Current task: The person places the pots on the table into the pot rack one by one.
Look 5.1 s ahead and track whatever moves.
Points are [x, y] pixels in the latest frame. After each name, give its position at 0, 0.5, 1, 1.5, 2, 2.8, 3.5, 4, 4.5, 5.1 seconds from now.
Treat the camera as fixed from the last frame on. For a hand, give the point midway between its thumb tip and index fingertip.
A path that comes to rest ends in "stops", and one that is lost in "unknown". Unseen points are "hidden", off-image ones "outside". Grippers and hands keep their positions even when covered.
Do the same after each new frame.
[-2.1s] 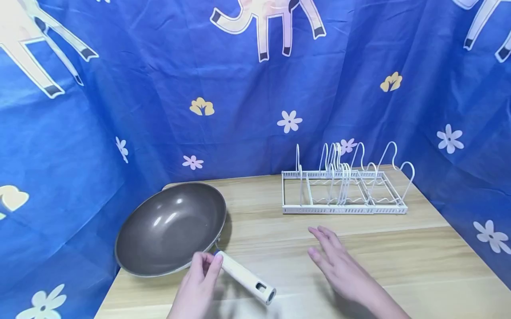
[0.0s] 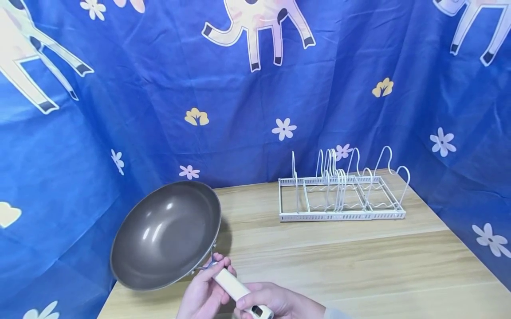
white wok with dark interior and cream handle: [168, 237] [176, 218] [195, 201] [214, 186] [245, 163] [296, 143] [321, 138] [331, 133] [317, 145] [308, 156]
left hand: [205, 261] [213, 254] [231, 248] [248, 250] [270, 244] [303, 232] [314, 230] unknown
right hand: [219, 307] [221, 309] [236, 305] [250, 301] [266, 293] [290, 284] [300, 270] [300, 265] [288, 261] [276, 259]

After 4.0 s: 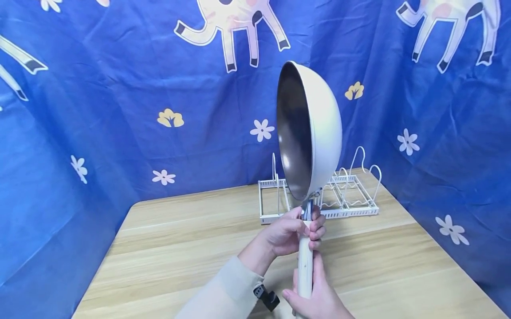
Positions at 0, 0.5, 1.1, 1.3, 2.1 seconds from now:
white wok with dark interior and cream handle: [309, 135] [296, 147] [287, 157] [286, 161] hidden
right hand: [283, 269] [271, 266] [259, 264] [258, 265] unknown

